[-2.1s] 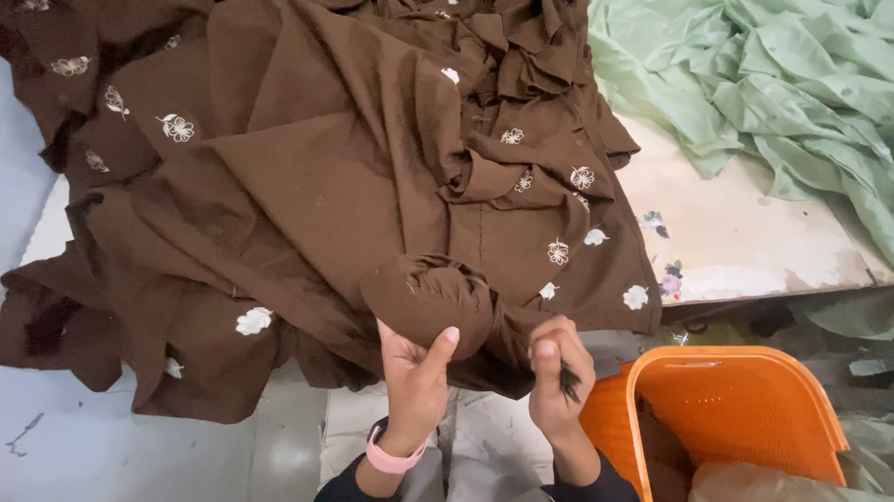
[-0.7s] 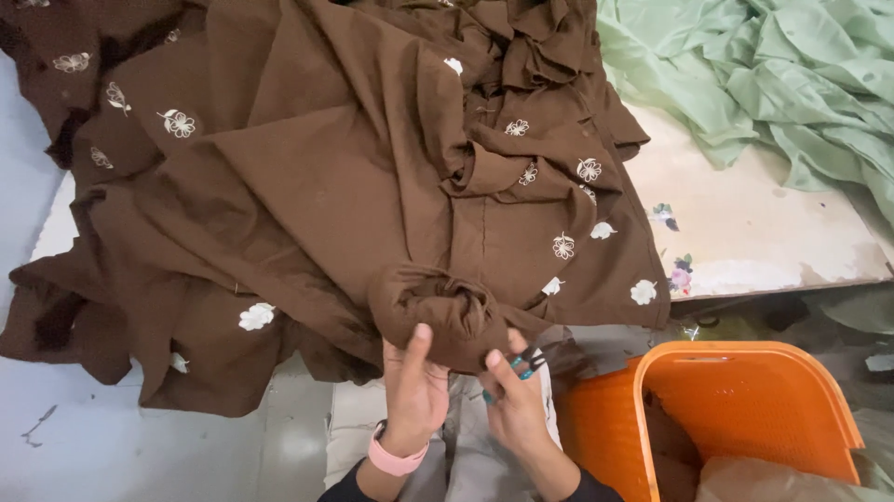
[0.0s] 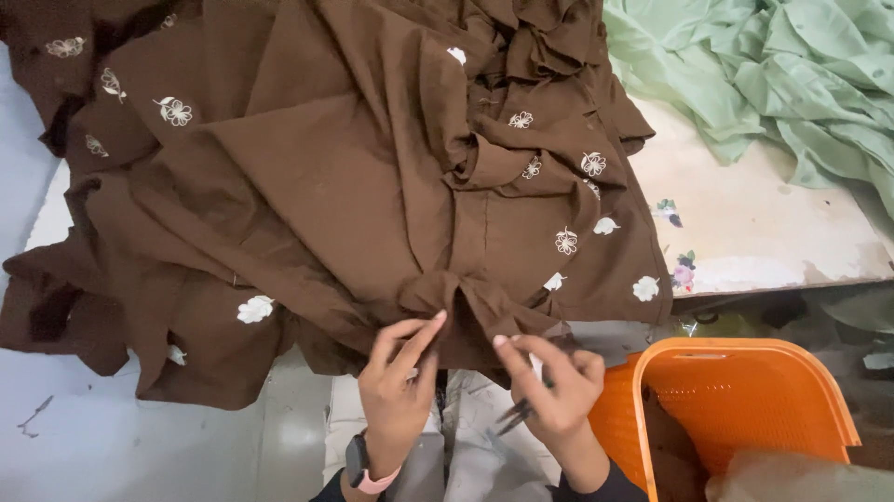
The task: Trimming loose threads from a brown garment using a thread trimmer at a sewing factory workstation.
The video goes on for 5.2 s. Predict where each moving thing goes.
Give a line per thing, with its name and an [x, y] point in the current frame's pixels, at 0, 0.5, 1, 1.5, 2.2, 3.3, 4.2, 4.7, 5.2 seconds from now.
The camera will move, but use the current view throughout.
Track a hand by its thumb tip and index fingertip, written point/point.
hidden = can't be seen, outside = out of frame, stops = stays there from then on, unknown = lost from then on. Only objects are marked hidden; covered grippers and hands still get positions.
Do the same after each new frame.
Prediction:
brown garment with white embroidered flowers: [363, 216] [357, 218] [359, 217] [356, 218] [354, 217] [247, 198] [321, 203] [351, 239] [349, 249]
teal and black thread trimmer: [521, 409] [495, 442] [497, 453] [502, 423] [496, 426] hidden [714, 172] [581, 279] [468, 308]
left hand: [426, 342]/[440, 317] [472, 370]/[470, 367] [471, 376]/[475, 381] [468, 396]/[466, 387] [440, 415]/[450, 403] outside [303, 276]/[331, 255] [383, 297]/[390, 326] [390, 321]/[398, 364]
right hand: [527, 350]/[503, 335] [487, 387]/[483, 390] [488, 401]/[481, 398] [503, 392]/[481, 380] [466, 410]/[446, 372] unknown

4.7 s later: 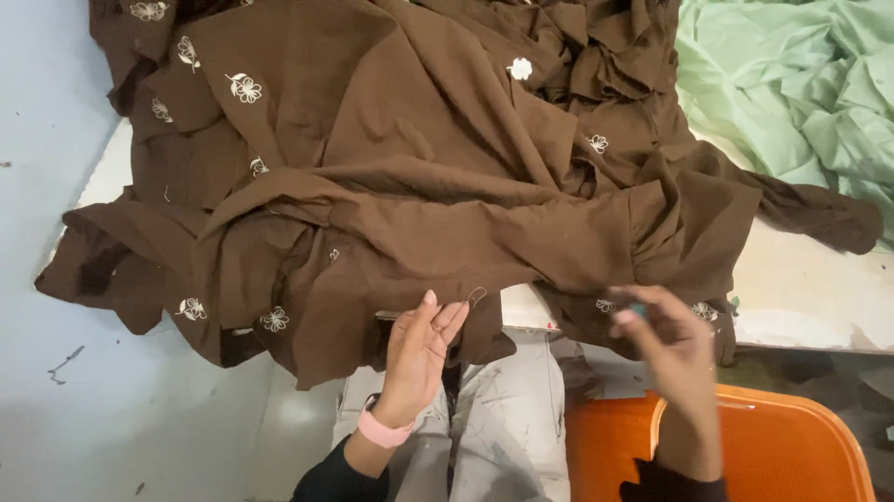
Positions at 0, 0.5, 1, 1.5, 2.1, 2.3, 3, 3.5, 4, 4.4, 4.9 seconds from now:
brown garment with white embroidered flowers: [412, 237] [416, 248] [412, 256] [412, 246] [408, 255] [403, 254] [394, 256] [391, 255] [386, 262] [388, 256] [394, 257]
teal and black thread trimmer: [631, 310] [516, 322] [526, 347] [566, 390] [519, 348] [488, 386] [485, 325] [484, 325] [490, 377] [515, 382] [503, 341]
left hand: [426, 297]/[431, 327] [435, 323]/[438, 368] [454, 329]/[456, 334] [422, 298]/[415, 340] [440, 317]/[434, 345] [440, 318]/[421, 356] [439, 327]/[447, 337] [440, 324]/[409, 367] [444, 324]/[432, 371] [437, 318]/[393, 361] [443, 322]/[404, 365]
right hand: [620, 317]/[619, 296] [496, 328]/[513, 309] [486, 327]/[488, 315] [525, 390]/[529, 402] [471, 327]/[476, 306] [490, 352]/[460, 354] [473, 329]/[478, 318] [472, 325]/[474, 322] [506, 342]/[458, 334] [483, 377]/[486, 372] [491, 343]/[498, 330]

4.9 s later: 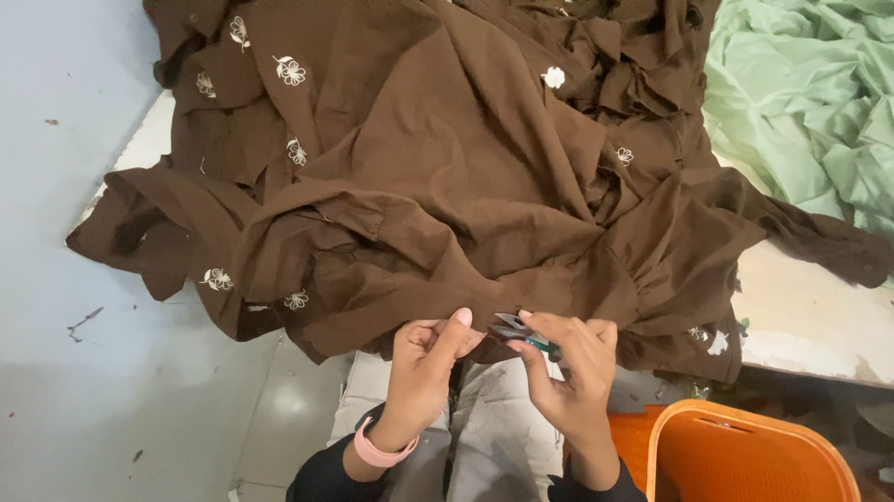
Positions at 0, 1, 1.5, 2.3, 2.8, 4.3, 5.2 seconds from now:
teal and black thread trimmer: [525, 335] [544, 344] [551, 343] [554, 346] [567, 341] [518, 327] [521, 384]
left hand: [469, 311]/[427, 349] [482, 326]/[456, 365] [500, 337]/[489, 340] [502, 340]/[501, 326] [496, 326]/[471, 349] [479, 322]/[479, 344] [474, 294]/[427, 324]
right hand: [513, 335]/[522, 323] [515, 325]/[508, 324] [523, 333]/[520, 336] [514, 331]/[518, 329] [528, 340]/[535, 351] [537, 315]/[525, 312] [527, 327]/[492, 319]

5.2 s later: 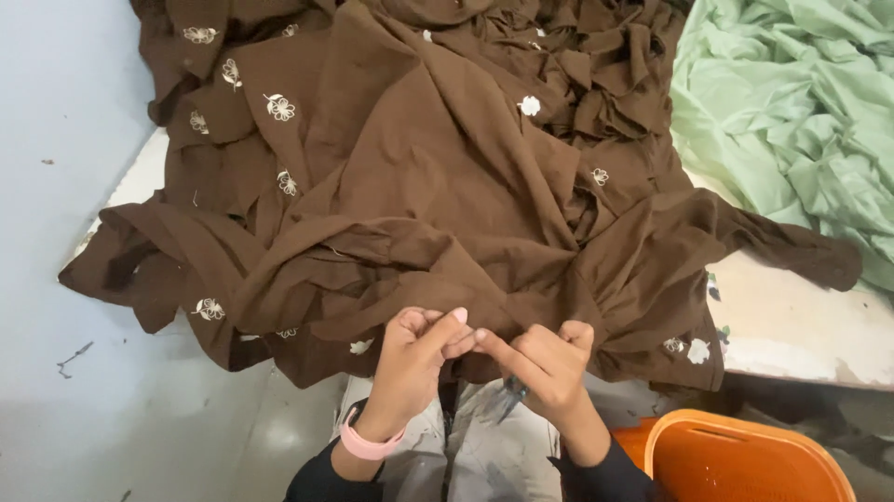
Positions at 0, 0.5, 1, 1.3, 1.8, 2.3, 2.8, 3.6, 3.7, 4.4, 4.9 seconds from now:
brown garment with white embroidered flowers: [419, 254] [422, 244] [427, 248] [424, 248] [422, 251] [423, 234] [417, 238] [426, 248] stops
teal and black thread trimmer: [510, 395] [546, 399] [535, 334] [529, 333] [510, 416] [535, 322] [546, 309] [547, 349] [538, 351] [533, 352] [543, 408]
left hand: [462, 309]/[418, 341] [461, 291]/[429, 279] [475, 297]/[444, 281] [474, 300]/[443, 276] [418, 289]/[408, 269] [332, 270]/[329, 288] [410, 318]/[390, 293] [505, 332]/[488, 356] [508, 334]/[477, 358] [513, 337]/[475, 361] [513, 339]/[505, 350]
right hand: [513, 339]/[480, 333] [505, 358]/[518, 352] [530, 335]/[534, 327] [526, 329]/[523, 327] [494, 412]/[481, 389] [524, 295]/[546, 290] [511, 294]/[515, 303] [548, 352]/[556, 340] [546, 355]/[552, 344] [540, 357]/[546, 345] [559, 367]/[536, 363]

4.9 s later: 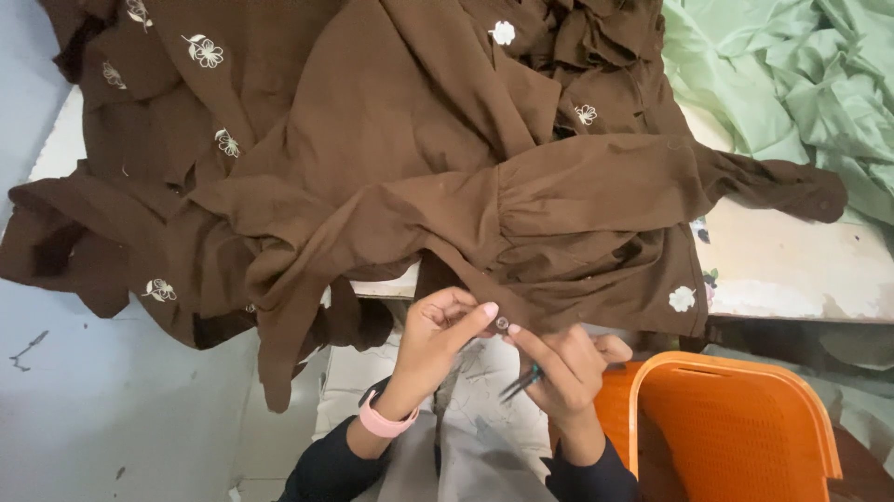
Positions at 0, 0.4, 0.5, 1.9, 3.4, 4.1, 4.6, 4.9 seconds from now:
brown garment with white embroidered flowers: [391, 215] [393, 217] [391, 215] [391, 217] [394, 231] [392, 232] stops
teal and black thread trimmer: [524, 381] [546, 329] [541, 327] [525, 343] [557, 369] [552, 363] [571, 351] [600, 328]
left hand: [492, 308]/[483, 320] [472, 293]/[450, 311] [473, 293]/[449, 311] [484, 315]/[474, 282] [466, 328]/[417, 328] [462, 320]/[423, 315] [500, 357]/[493, 323] [491, 325]/[493, 322]
right hand: [540, 336]/[516, 334] [518, 337]/[542, 312] [524, 329]/[540, 315] [515, 339]/[524, 328] [538, 349]/[527, 348] [499, 391]/[536, 338] [531, 333]/[532, 341] [567, 291]/[567, 287]

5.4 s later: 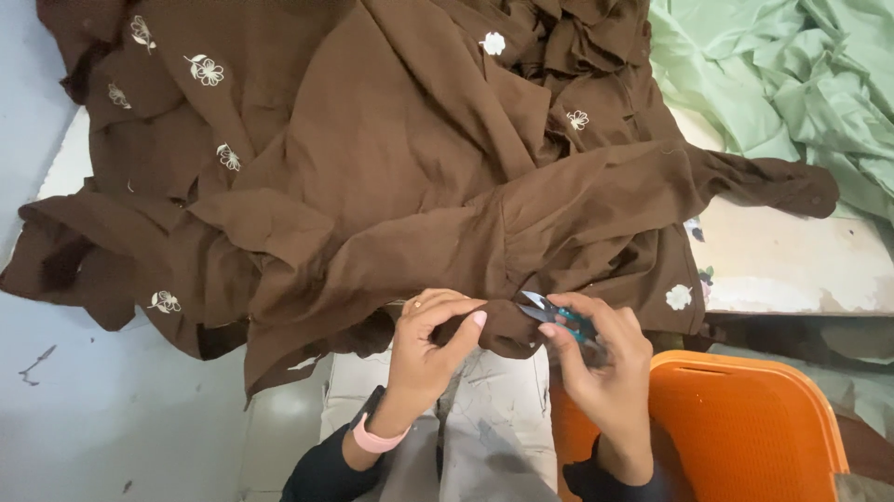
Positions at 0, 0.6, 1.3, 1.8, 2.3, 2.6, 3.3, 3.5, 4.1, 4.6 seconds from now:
teal and black thread trimmer: [557, 318] [557, 330] [568, 320] [520, 349] [570, 358] [644, 294] [651, 243] [626, 244] [492, 305] [496, 309]
left hand: [480, 316]/[490, 314] [483, 321]/[491, 316] [497, 309]/[497, 303] [492, 286]/[494, 290] [500, 303]/[507, 299] [488, 330]/[471, 302] [381, 285]/[392, 287] [376, 279]/[399, 270] [441, 305]/[435, 285] [448, 312]/[443, 291]
right hand: [548, 325]/[552, 306] [545, 335]/[552, 321] [534, 317]/[553, 297] [523, 354]/[529, 341] [544, 351]/[560, 330] [596, 270]/[599, 278] [611, 223]/[618, 231] [593, 225]/[599, 231] [478, 313]/[487, 294] [483, 310]/[487, 305]

